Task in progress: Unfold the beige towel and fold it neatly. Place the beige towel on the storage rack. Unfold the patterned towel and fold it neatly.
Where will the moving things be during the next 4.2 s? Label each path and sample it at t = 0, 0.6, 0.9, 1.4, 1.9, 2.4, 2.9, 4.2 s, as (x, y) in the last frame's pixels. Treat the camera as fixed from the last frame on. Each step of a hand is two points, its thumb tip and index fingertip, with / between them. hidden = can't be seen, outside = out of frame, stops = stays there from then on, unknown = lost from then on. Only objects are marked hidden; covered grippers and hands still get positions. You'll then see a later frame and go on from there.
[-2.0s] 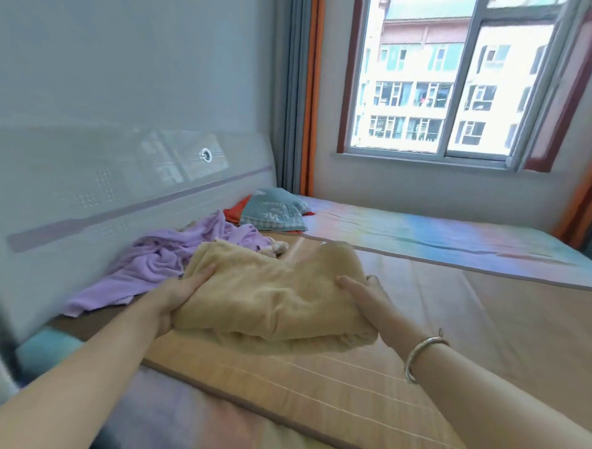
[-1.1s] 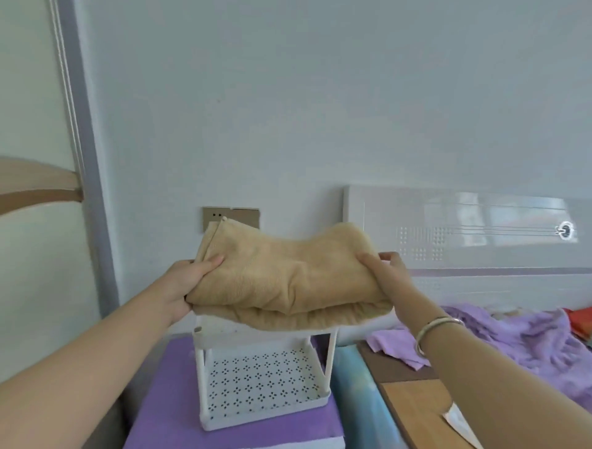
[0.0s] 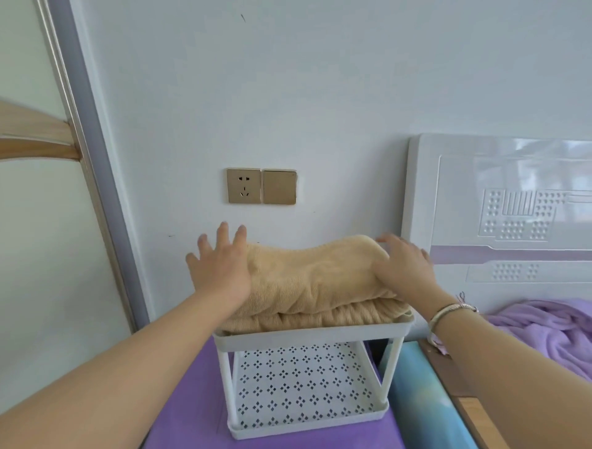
folded beige towel: (310, 282) (304, 280) (297, 271) (297, 271) hidden hidden hidden hidden
left hand: (239, 261)/(238, 223) (283, 273)/(277, 259) (412, 319)/(406, 300) outside outside outside unknown
right hand: (382, 257)/(376, 237) (388, 290)/(383, 264) (560, 387)/(543, 342) outside outside unknown

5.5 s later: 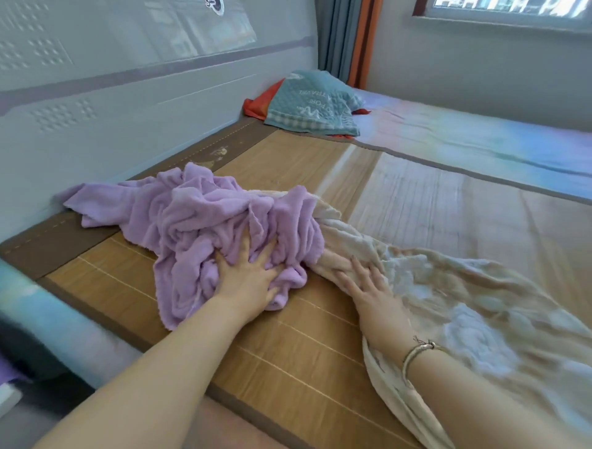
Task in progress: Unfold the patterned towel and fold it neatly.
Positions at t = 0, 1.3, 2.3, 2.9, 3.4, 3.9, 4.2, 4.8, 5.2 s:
floral patterned towel: (453, 310) (546, 400) outside (572, 410) (501, 351) (482, 327) (482, 327) (509, 383) (553, 327)
purple towel: (213, 231) (312, 268) (312, 268) (420, 318) (330, 237) (197, 207) (205, 204) stops
left hand: (290, 281)/(296, 245) (549, 294)/(515, 253) unknown
right hand: (364, 299)/(337, 264) outside outside (588, 404)/outside (428, 294)/(437, 252) (328, 258)/(321, 230) (399, 262)/(394, 229) outside unknown

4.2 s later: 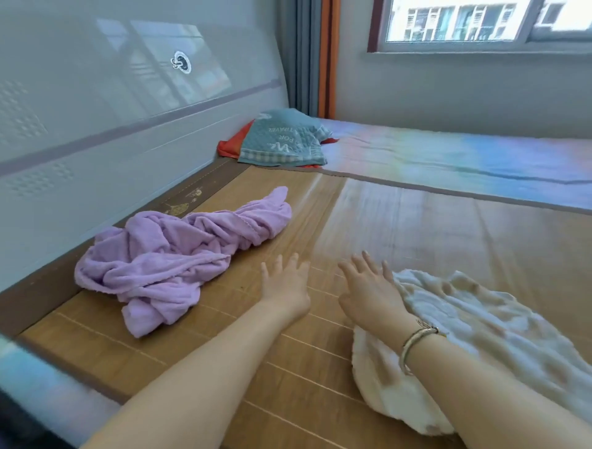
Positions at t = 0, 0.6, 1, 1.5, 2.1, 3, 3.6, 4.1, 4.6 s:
floral patterned towel: (462, 343) (488, 393) (518, 337) (506, 372) (451, 361) (512, 82) (453, 262) (450, 269) (448, 261)
left hand: (306, 289)/(306, 257) (514, 327)/(515, 307) outside outside (436, 242)/(453, 256) outside (416, 318)/(422, 316) (468, 306)/(470, 292) outside
right hand: (345, 284)/(339, 254) outside outside outside (587, 272)/(552, 274) outside outside outside outside

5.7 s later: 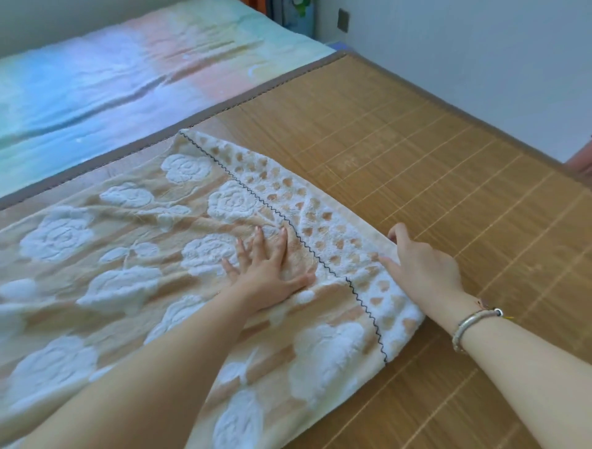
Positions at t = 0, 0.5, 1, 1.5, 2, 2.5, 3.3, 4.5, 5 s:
floral patterned towel: (139, 296) (227, 261) (359, 204) (354, 208) (178, 313) outside outside outside outside
left hand: (317, 274)/(285, 228) (335, 213)/(309, 185) (441, 181)/(409, 149) (437, 183)/(411, 151) (114, 345)/(92, 298) outside outside unknown
right hand: (378, 250)/(394, 237) (385, 269)/(380, 234) (486, 226)/(477, 193) (505, 217)/(489, 186) (168, 384)/(171, 349) outside outside outside outside

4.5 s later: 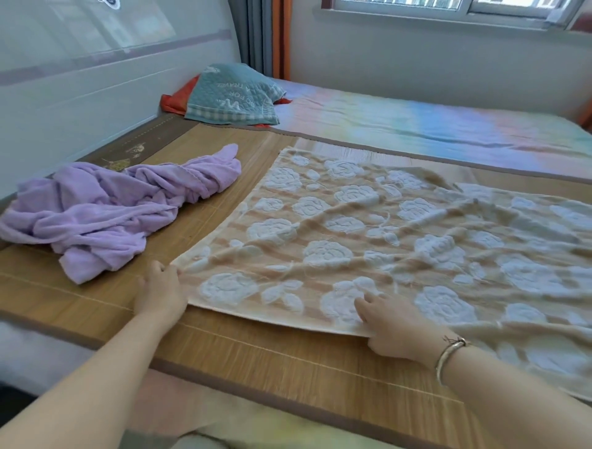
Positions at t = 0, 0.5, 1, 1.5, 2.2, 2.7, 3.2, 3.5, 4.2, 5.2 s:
floral patterned towel: (416, 255) (503, 276) (539, 293) (429, 249) (429, 249) outside outside outside (428, 152) (330, 196)
left hand: (172, 284)/(176, 274) (410, 336)/(401, 316) (440, 356)/(450, 352) (588, 336)/(581, 338) outside outside outside outside (388, 103)/(398, 98) (217, 211)/(219, 216)
right hand: (369, 327)/(362, 315) (540, 363)/(529, 326) outside outside outside outside outside outside (410, 113)/(395, 110) (222, 213)/(214, 209)

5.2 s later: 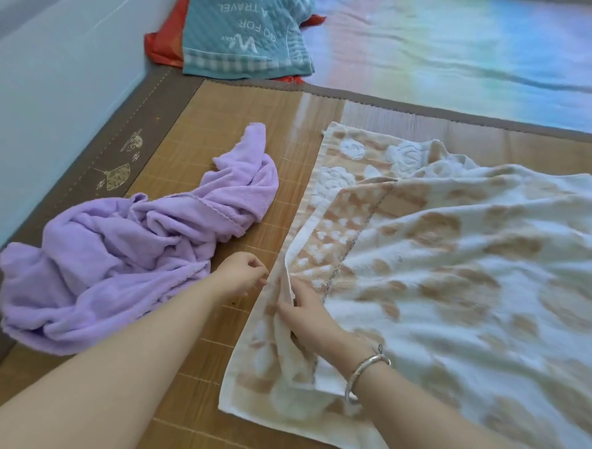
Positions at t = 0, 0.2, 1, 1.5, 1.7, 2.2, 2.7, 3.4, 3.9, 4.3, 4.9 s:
floral patterned towel: (435, 287) (434, 291) (469, 338) (480, 377) (476, 381) (509, 416) (513, 398) (530, 406) (548, 425) (571, 445) (474, 345)
left hand: (262, 269)/(266, 276) (247, 282)/(253, 302) (261, 357)/(240, 361) (237, 375)/(220, 371) (239, 387)/(211, 376) outside outside outside outside outside (535, 383)/(500, 340)
right hand: (279, 303)/(264, 287) (266, 320)/(259, 294) (400, 422)/(403, 414) outside outside outside outside outside outside outside outside

